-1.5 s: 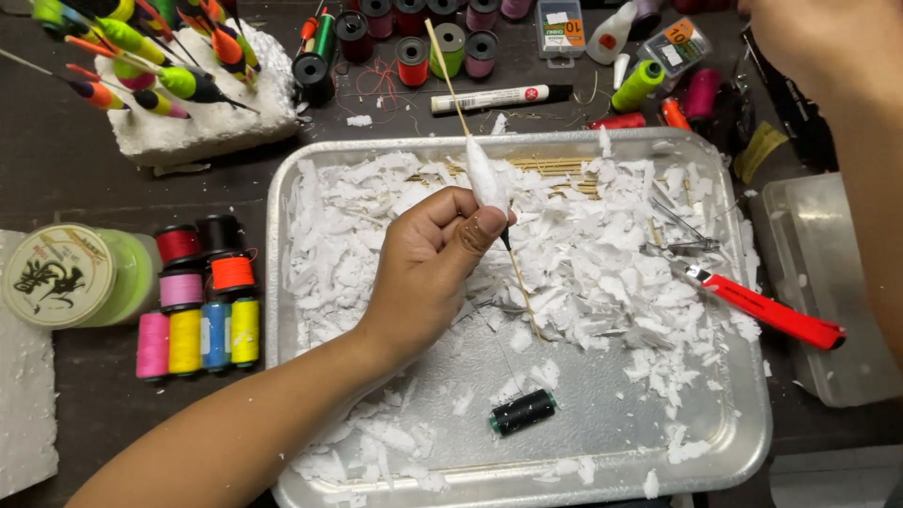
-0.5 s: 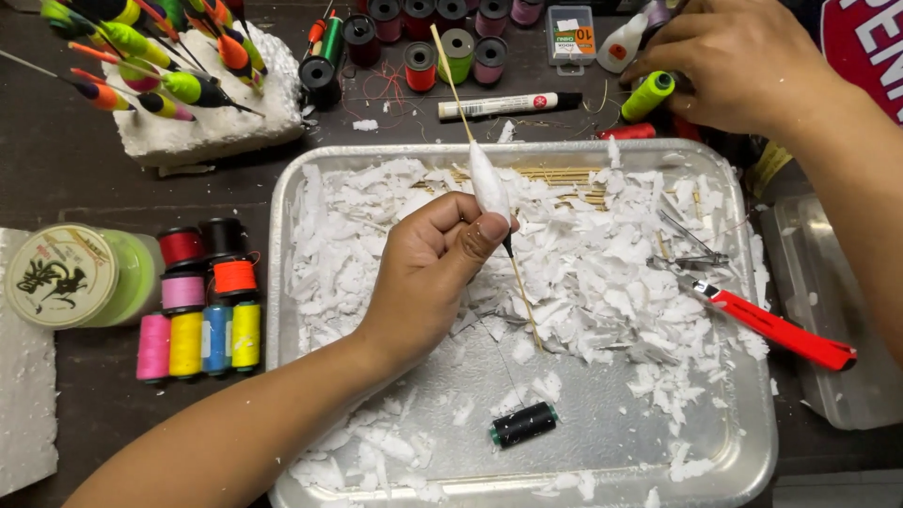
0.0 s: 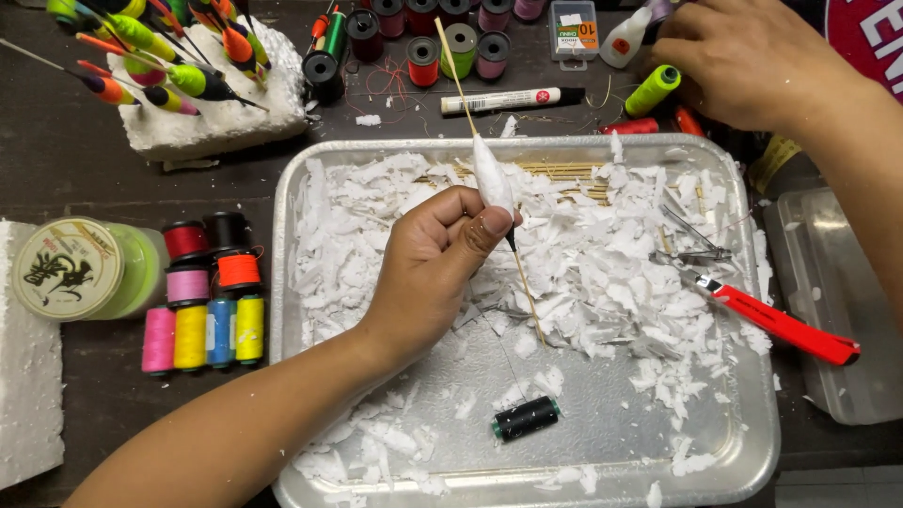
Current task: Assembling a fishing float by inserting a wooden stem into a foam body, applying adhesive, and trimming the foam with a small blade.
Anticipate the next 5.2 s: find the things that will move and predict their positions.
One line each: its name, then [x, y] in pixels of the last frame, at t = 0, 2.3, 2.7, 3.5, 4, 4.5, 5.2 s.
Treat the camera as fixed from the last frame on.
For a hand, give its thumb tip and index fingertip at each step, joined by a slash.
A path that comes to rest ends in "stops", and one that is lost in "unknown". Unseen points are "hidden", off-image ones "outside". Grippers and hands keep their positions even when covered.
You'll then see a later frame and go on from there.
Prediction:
white foam float on a wooden stem: [492, 179] [493, 178] [494, 179] [502, 186] [489, 192] [527, 201] [502, 219]
left hand: [503, 212]/[490, 246] [503, 214]/[492, 242] [506, 219]/[486, 247] [514, 231]/[519, 229] [510, 233]/[521, 216] [507, 237]/[516, 167] [511, 237]/[515, 197]

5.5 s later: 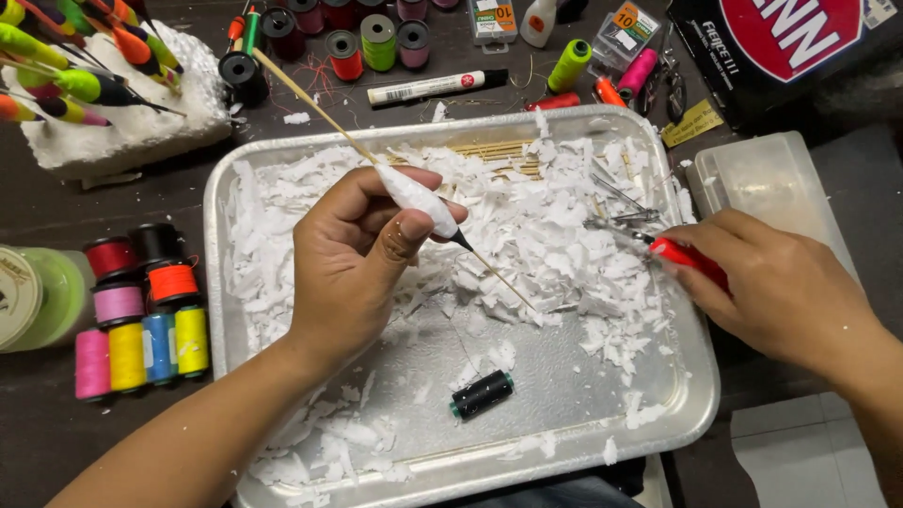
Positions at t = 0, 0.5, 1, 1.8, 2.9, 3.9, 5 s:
white foam float on a wooden stem: [416, 202] [418, 198] [498, 281] [501, 281] [465, 218] [456, 223] [447, 216]
red utility knife: [689, 260] [727, 159] [571, 187] [656, 151] [630, 284] [555, 278] [545, 280]
left hand: [425, 214]/[431, 190] [424, 211]/[432, 188] [505, 297]/[521, 247] [509, 297]/[527, 243] [466, 232]/[475, 201] [472, 253]/[451, 207] [466, 245]/[441, 204]
right hand: [681, 269]/[676, 239] [733, 148]/[724, 158] [572, 183]/[572, 180] [663, 156]/[650, 142] [609, 284]/[600, 273] [561, 280]/[557, 264] [555, 285]/[547, 264]

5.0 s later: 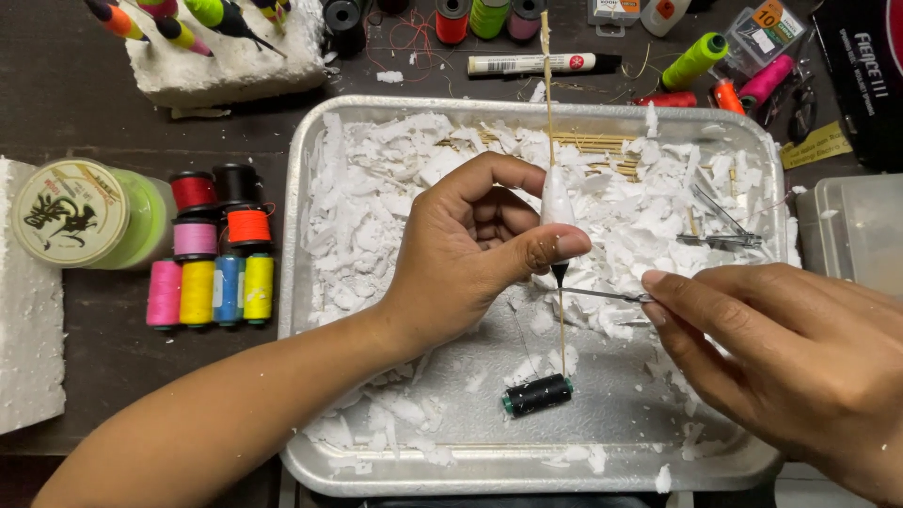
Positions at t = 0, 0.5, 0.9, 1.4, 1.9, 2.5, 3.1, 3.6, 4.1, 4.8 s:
white foam float on a wooden stem: [556, 212] [556, 208] [555, 207] [555, 206] [555, 206] [555, 207] [554, 208] [545, 199] stops
red utility knife: [653, 299] [653, 297] [655, 297] [653, 295] [654, 296] [654, 294] [652, 292] [646, 290] [699, 295] [632, 287]
left hand: [574, 246]/[549, 197] [574, 240]/[547, 195] [575, 240]/[546, 195] [576, 241]/[546, 194] [577, 243]/[545, 195] [578, 243]/[546, 194] [579, 245]/[545, 195] [567, 224]/[536, 194] [563, 219]/[538, 193] [561, 212]/[531, 198]
right hand: [655, 304]/[653, 280] [658, 302]/[656, 277] [663, 302]/[659, 276] [661, 299]/[656, 276] [663, 302]/[661, 276] [661, 298]/[659, 278] [661, 300]/[658, 273] [657, 292]/[651, 265] [643, 283]/[643, 264] [634, 282]/[636, 265]

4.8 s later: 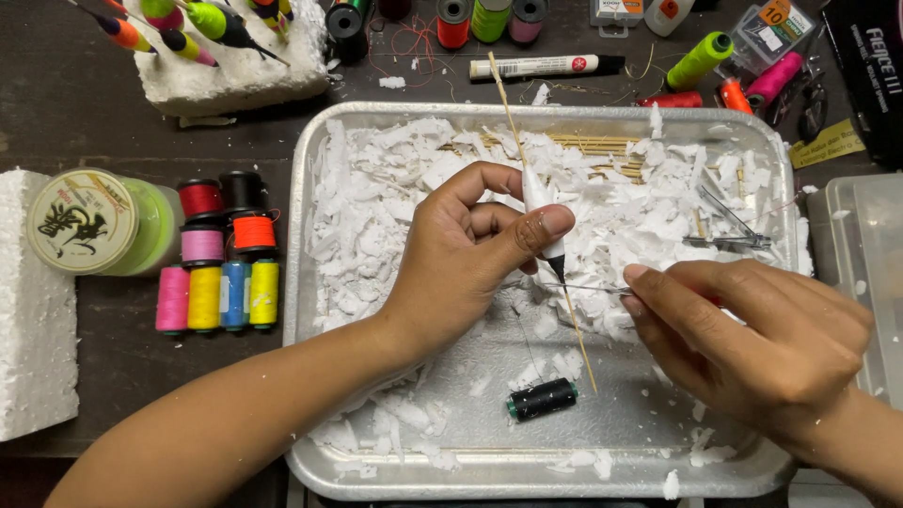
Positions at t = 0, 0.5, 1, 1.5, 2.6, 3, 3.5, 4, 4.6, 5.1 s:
white foam float on a wooden stem: [542, 209] [539, 209] [537, 205] [541, 214] [578, 198] [581, 200] [604, 185] [610, 217] [610, 208] [577, 251]
red utility knife: [632, 292] [685, 290] [701, 287] [646, 300] [666, 292] [670, 295] [684, 289] [727, 297] [718, 288] [694, 307]
left hand: [559, 218]/[530, 203] [561, 227]/[529, 204] [557, 223]/[526, 192] [567, 238]/[527, 204] [592, 285]/[581, 281] [593, 282]/[583, 285] [542, 222]/[539, 227] [502, 178]/[530, 210] [523, 223]/[514, 149] [569, 209]/[585, 205]
right hand: [635, 287]/[636, 270] [626, 283]/[627, 266] [655, 282]/[654, 261] [591, 325]/[582, 305] [599, 310]/[600, 313] [606, 314]/[608, 321] [618, 306]/[616, 308] [647, 317]/[651, 311] [649, 313]/[658, 312] [650, 329]/[632, 316]

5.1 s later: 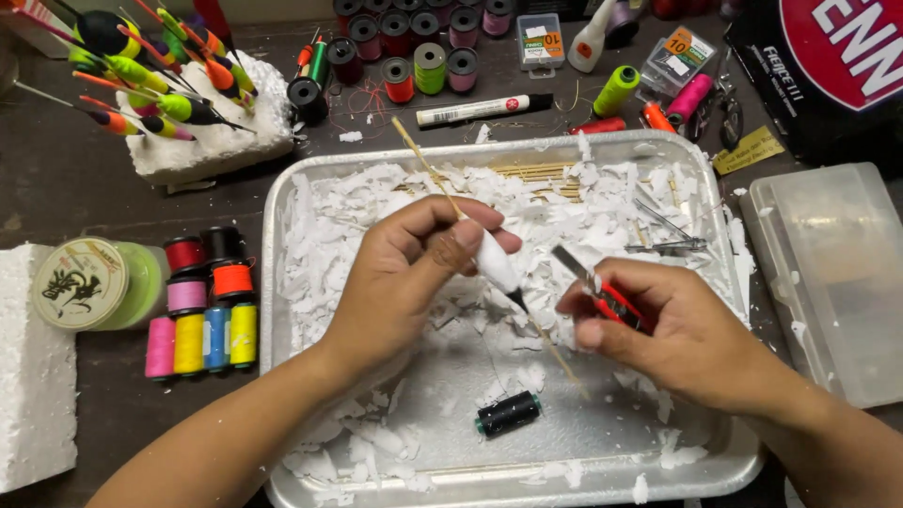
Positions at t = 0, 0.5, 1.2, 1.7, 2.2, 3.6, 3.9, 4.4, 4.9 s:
white foam float on a wooden stem: [492, 261] [390, 199] [375, 183] [321, 157] [319, 116] [454, 286] [494, 295] [480, 269] [506, 230]
red utility knife: [610, 302] [738, 199] [635, 174] [662, 177] stops
left hand: [475, 225]/[498, 221] [375, 149]/[393, 154] [370, 133]/[382, 121] [316, 109]/[339, 93] [339, 127]/[327, 88] [458, 250]/[496, 243] [468, 238]/[514, 251] [374, 234]/[406, 252] [242, 204]/[239, 201]
right hand: [580, 327]/[571, 319] [712, 209]/[734, 182] [629, 187]/[633, 157] [504, 228]/[507, 225] [410, 272]/[446, 262] [565, 348]/[566, 337] [539, 324]/[540, 306] [529, 316]/[528, 317] [553, 297]/[549, 288]

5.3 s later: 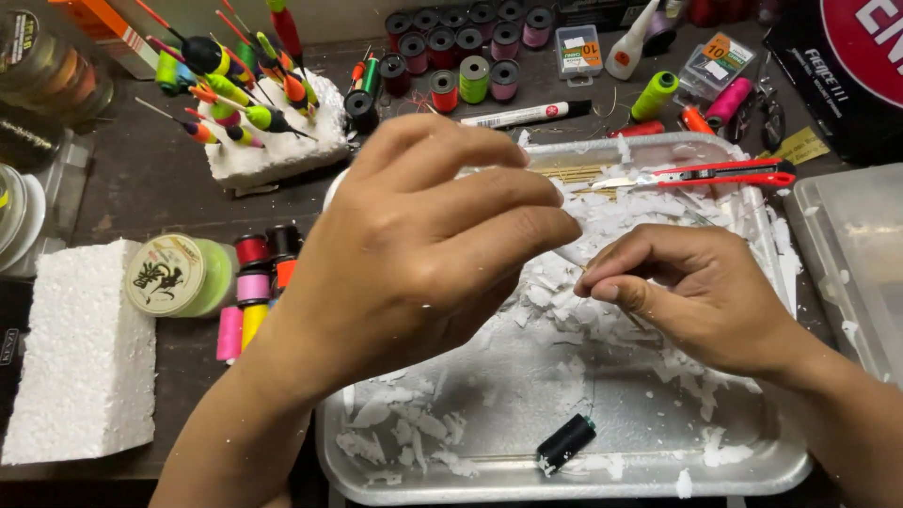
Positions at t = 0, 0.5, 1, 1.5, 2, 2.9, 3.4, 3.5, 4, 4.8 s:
white foam float on a wooden stem: [581, 271] [562, 280] [501, 254] [546, 304] [540, 302] [530, 298] [528, 288] [529, 286] [542, 285] [544, 282]
left hand: [546, 220]/[560, 225] [527, 213]/[519, 263] [488, 268]/[502, 234] [520, 314]/[580, 242] [533, 316]/[574, 263] [519, 315]/[563, 267] [520, 308]/[554, 273] [521, 308]/[554, 272] [526, 279]/[535, 273] [561, 334]/[561, 267]
right hand: [599, 289]/[593, 285] [599, 301]/[594, 303] [639, 248]/[645, 249] [624, 250]/[636, 257] [589, 285]/[599, 293] [579, 297]/[593, 304] [571, 312]/[583, 314] [560, 321]/[580, 316] [584, 278]/[593, 275] [587, 276]/[598, 277]

